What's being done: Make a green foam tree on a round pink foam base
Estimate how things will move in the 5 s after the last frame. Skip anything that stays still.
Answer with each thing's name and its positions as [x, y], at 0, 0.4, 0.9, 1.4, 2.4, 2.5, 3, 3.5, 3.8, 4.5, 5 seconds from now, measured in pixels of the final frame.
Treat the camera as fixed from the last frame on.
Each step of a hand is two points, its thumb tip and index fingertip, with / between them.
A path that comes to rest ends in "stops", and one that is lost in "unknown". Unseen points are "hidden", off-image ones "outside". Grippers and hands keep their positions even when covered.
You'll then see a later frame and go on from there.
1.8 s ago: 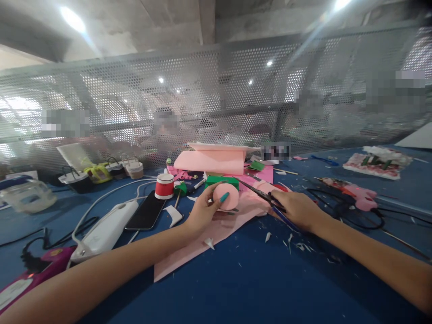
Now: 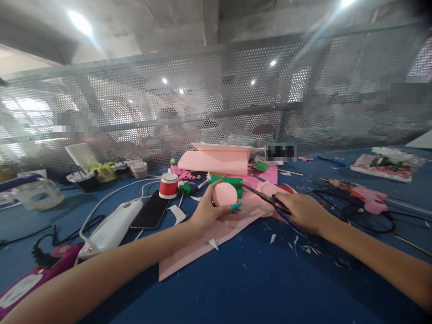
left hand: [236, 207]/[224, 181] [237, 211]/[228, 185] [233, 199]/[220, 185] [230, 196]/[225, 183] [236, 204]/[227, 189] [235, 203]/[226, 190] [233, 201]/[225, 185] [233, 201]/[224, 185] [234, 201]/[225, 186] stops

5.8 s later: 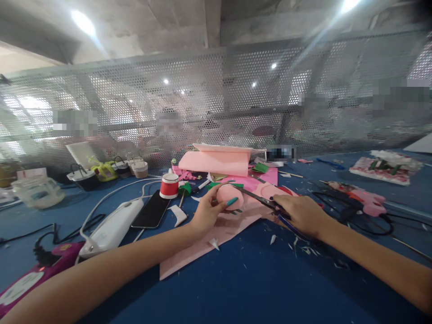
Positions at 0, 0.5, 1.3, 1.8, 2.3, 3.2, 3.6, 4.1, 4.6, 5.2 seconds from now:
round pink foam disc: [230, 198] [230, 198] [230, 197] [229, 195] [230, 196] [230, 197] [229, 195] [229, 196] [233, 199] [235, 208]
left hand: [233, 201]/[228, 183] [234, 202]/[228, 185] [234, 199]/[227, 189] [231, 196]/[225, 187] [231, 197]/[225, 185] [234, 198]/[228, 188] [232, 197]/[224, 188] [229, 194]/[222, 178] [234, 200]/[229, 191] [234, 201]/[234, 199]

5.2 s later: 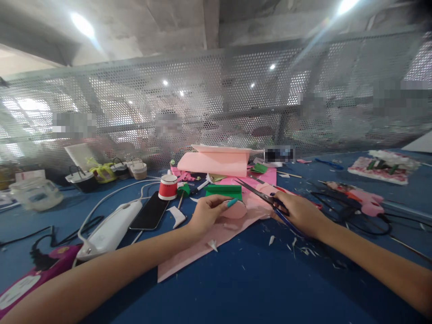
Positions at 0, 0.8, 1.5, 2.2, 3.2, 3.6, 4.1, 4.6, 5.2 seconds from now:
round pink foam disc: [234, 209] [233, 207] [228, 199] [227, 200] [226, 197] [229, 200] stops
dark-handled scissors: [271, 200] [270, 200] [271, 200] [269, 204] [270, 204] [270, 205] [270, 207] stops
left hand: [233, 202]/[233, 200] [235, 208]/[234, 198] [232, 200]/[229, 194] [232, 203]/[227, 194] [228, 198]/[222, 190] [230, 201]/[226, 192] stops
right hand: [271, 209]/[276, 207] [270, 209]/[275, 207] [269, 210]/[275, 207] [270, 211]/[272, 206] [270, 212]/[272, 205] [269, 215]/[272, 207] [269, 216]/[276, 214] stops

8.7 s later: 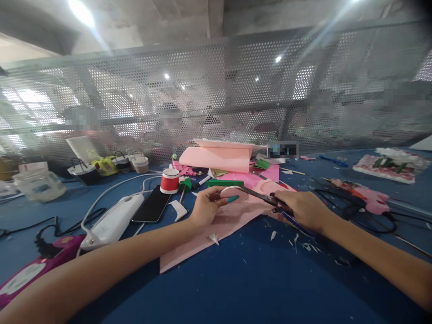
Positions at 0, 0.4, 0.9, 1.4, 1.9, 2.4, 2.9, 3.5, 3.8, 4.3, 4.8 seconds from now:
dark-handled scissors: [272, 201] [273, 201] [274, 202] [280, 191] [278, 192] [276, 194] [274, 197] stops
left hand: [232, 199]/[231, 191] [234, 199]/[233, 191] [233, 199]/[232, 189] [233, 193]/[226, 179] [229, 192]/[224, 176] [227, 192]/[226, 186] [230, 201]/[225, 177] [231, 199]/[227, 179] [233, 200]/[230, 185] stops
right hand: [272, 211]/[279, 206] [272, 213]/[280, 209] [274, 212]/[282, 209] [276, 196]/[281, 194] [275, 199]/[282, 197] [275, 203]/[281, 201] [272, 206]/[280, 205] [273, 208]/[278, 206] [271, 210]/[277, 208] [272, 209]/[278, 203] [273, 210]/[281, 204]

